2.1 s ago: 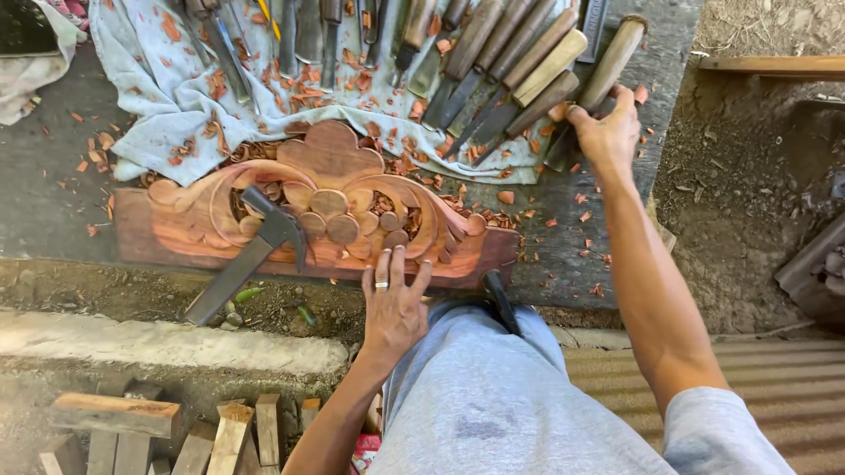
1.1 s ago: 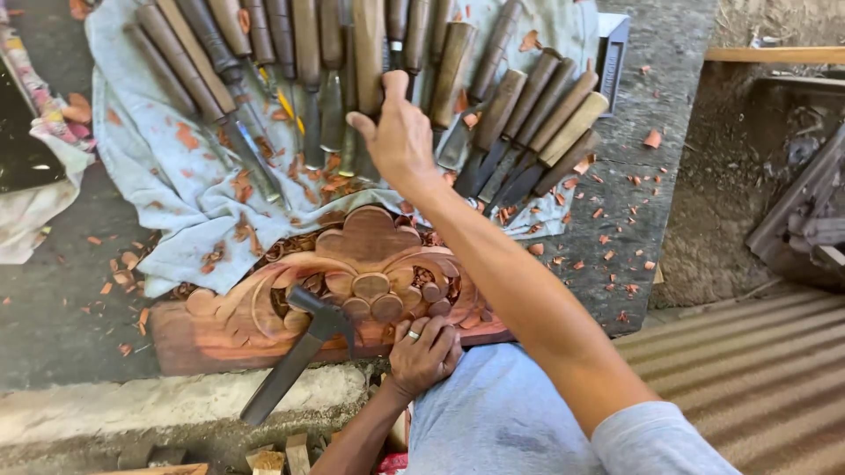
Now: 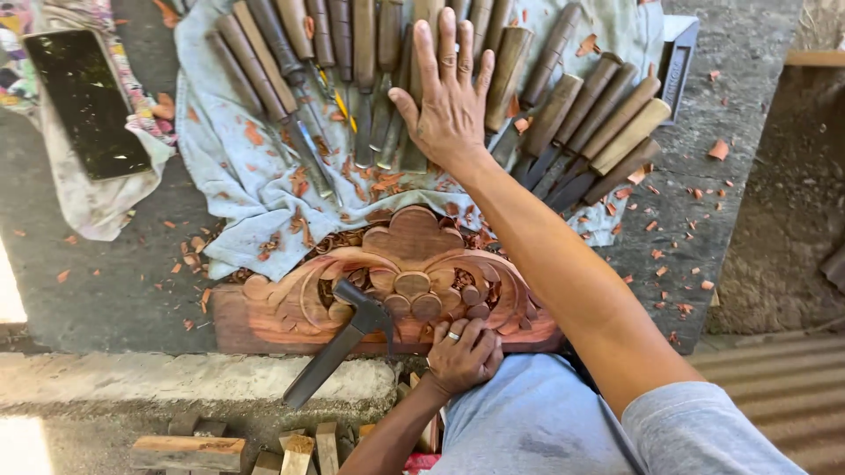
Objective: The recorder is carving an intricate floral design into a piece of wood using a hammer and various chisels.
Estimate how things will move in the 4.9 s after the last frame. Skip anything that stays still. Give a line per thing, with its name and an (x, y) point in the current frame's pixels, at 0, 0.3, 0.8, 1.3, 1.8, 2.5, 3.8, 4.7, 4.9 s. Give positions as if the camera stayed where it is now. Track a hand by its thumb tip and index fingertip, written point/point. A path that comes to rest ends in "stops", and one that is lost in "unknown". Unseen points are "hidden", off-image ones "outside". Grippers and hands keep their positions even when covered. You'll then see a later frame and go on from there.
narrow chisel with dark brown handle: (578, 140) (578, 140) (578, 140) (571, 148) (598, 192) (501, 429) (485, 416) (475, 422) (473, 421)
left hand: (496, 337)/(492, 332) (492, 342)/(486, 337) (488, 346)/(478, 342) (491, 360)/(489, 344) (490, 362)/(477, 347) (514, 467)/(497, 426) (492, 449)/(489, 423) outside outside
right hand: (392, 91)/(425, 27) (422, 95)/(458, 34) (544, 183)/(580, 150) (546, 175)/(598, 124) (603, 179)/(584, 167) (518, 452)/(492, 416) (501, 445)/(490, 400) (496, 444)/(492, 398) (494, 443)/(490, 398)

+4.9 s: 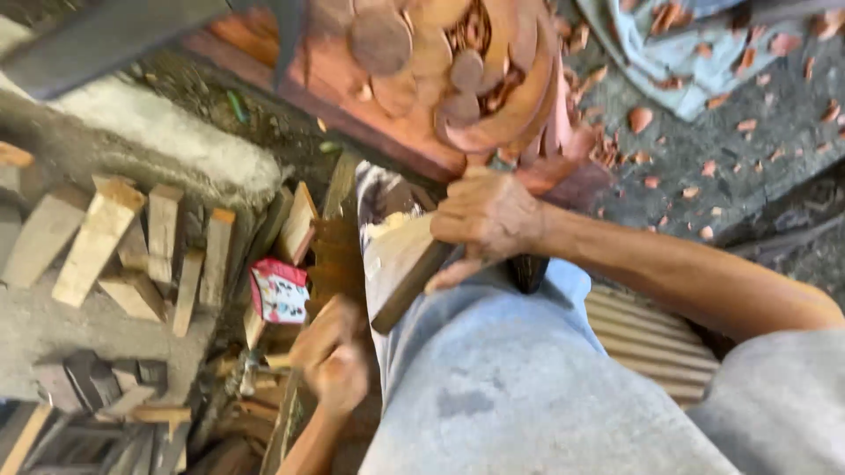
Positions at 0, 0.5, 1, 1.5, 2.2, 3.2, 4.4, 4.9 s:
narrow chisel with dark brown handle: (428, 261) (432, 267) (446, 268) (445, 268) (445, 255) (450, 253) (453, 252) (454, 243)
left hand: (332, 365)/(341, 360) (401, 318)/(378, 298) (431, 307)/(432, 267) (425, 305)/(427, 266) (429, 289)/(433, 258) (431, 292)/(435, 259) (436, 287)/(438, 257) (364, 314)/(357, 333)
right hand: (435, 297)/(462, 243) (440, 300)/(461, 244) (460, 295)/(432, 247) (458, 291)/(436, 246) (453, 278)/(445, 239) (454, 279)/(446, 237) (460, 289)/(461, 232) (453, 282)/(469, 229)

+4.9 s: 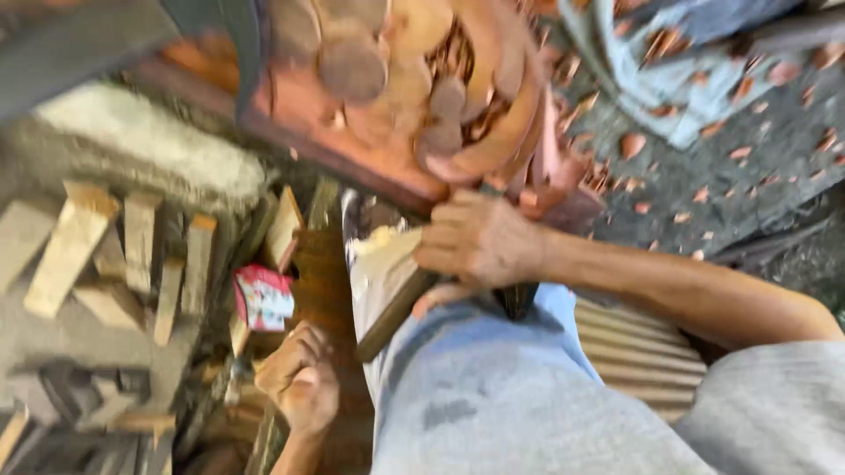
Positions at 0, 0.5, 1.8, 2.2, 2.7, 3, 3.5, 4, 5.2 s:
narrow chisel with dark brown handle: (421, 280) (427, 260) (417, 281) (419, 270) (416, 273) (493, 367) (420, 298) (434, 290) (419, 267)
left hand: (328, 361)/(325, 375) (310, 284)/(293, 290) (358, 350)/(352, 325) (332, 330)/(348, 332) (362, 331)/(353, 330) (464, 426)/(433, 434) (402, 364)/(400, 320) (425, 329)/(427, 295) (342, 372)/(352, 365)
right hand: (422, 322)/(436, 265) (425, 293)/(436, 240) (422, 315)/(430, 261) (420, 305)/(426, 248) (414, 300)/(426, 247) (495, 384)/(498, 335) (660, 99)/(703, 31) (453, 325)/(426, 267) (429, 313)/(437, 260)

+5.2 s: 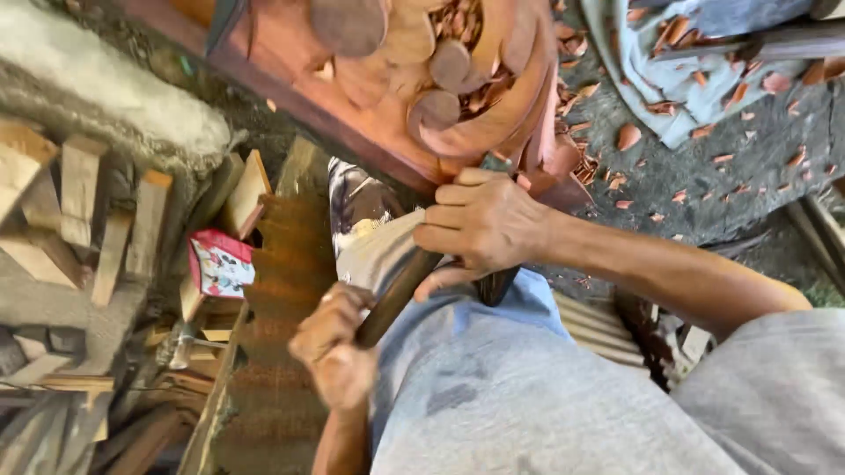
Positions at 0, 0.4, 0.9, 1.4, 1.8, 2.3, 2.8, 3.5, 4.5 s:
narrow chisel with dark brown handle: (420, 267) (425, 273) (429, 261) (438, 292) (453, 300) (441, 294) (440, 289) (443, 283) (429, 263)
left hand: (335, 366)/(338, 359) (317, 350)/(325, 345) (315, 360)/(326, 363) (389, 333)/(374, 346) (431, 354)/(432, 313) (422, 336)/(423, 294) (425, 325)/(424, 290) (434, 316)/(437, 279) (336, 332)/(346, 337)
right hand: (425, 312)/(439, 262) (419, 301)/(439, 244) (423, 298)/(441, 237) (443, 311)/(456, 251) (471, 343)/(465, 257) (450, 319)/(427, 260) (447, 316)/(449, 269) (449, 304)/(467, 257) (430, 280)/(452, 236)

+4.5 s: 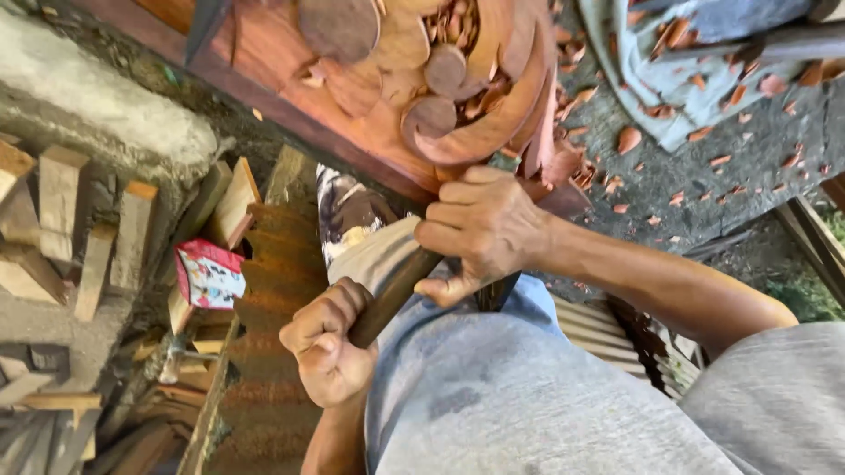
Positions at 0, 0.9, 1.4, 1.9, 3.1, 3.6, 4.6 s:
narrow chisel with dark brown handle: (419, 265) (429, 281) (433, 281) (435, 282) (438, 272) (422, 267) (432, 274)
left hand: (326, 339)/(337, 342) (412, 345)/(409, 304) (420, 321)/(416, 286) (426, 319)/(420, 286) (430, 310)/(427, 280) (335, 331)/(342, 344) (338, 340)/(347, 349)
right hand: (420, 282)/(441, 237) (512, 172)/(582, 97) (447, 317)/(418, 257) (440, 306)/(438, 259) (434, 294)/(459, 249) (420, 277)/(445, 245) (422, 242)/(459, 236)

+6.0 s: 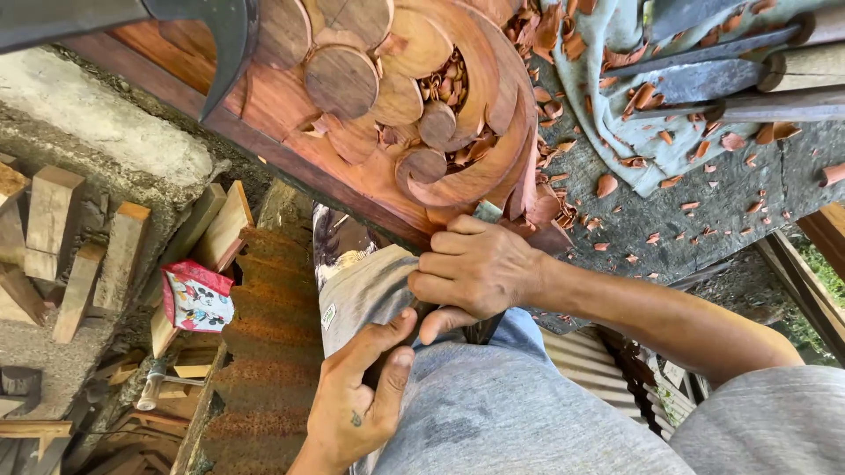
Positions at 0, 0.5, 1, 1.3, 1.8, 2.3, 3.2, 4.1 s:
narrow chisel with dark brown handle: (421, 311) (427, 317) (426, 312) (421, 308) (417, 304) (421, 299) (429, 295) (426, 388)
left hand: (406, 348)/(408, 317) (424, 342)/(422, 326) (421, 341)/(421, 314) (365, 385)/(360, 384) (375, 378)/(364, 380) (332, 370)/(336, 373) (420, 322)/(420, 294) outside/(451, 447)
right hand: (423, 340)/(423, 288) (418, 307)/(447, 286) (419, 285)/(445, 276) (415, 279)/(441, 276) (412, 272)/(446, 269) (412, 273)/(446, 268) (418, 296)/(452, 263) (409, 431)/(432, 365)

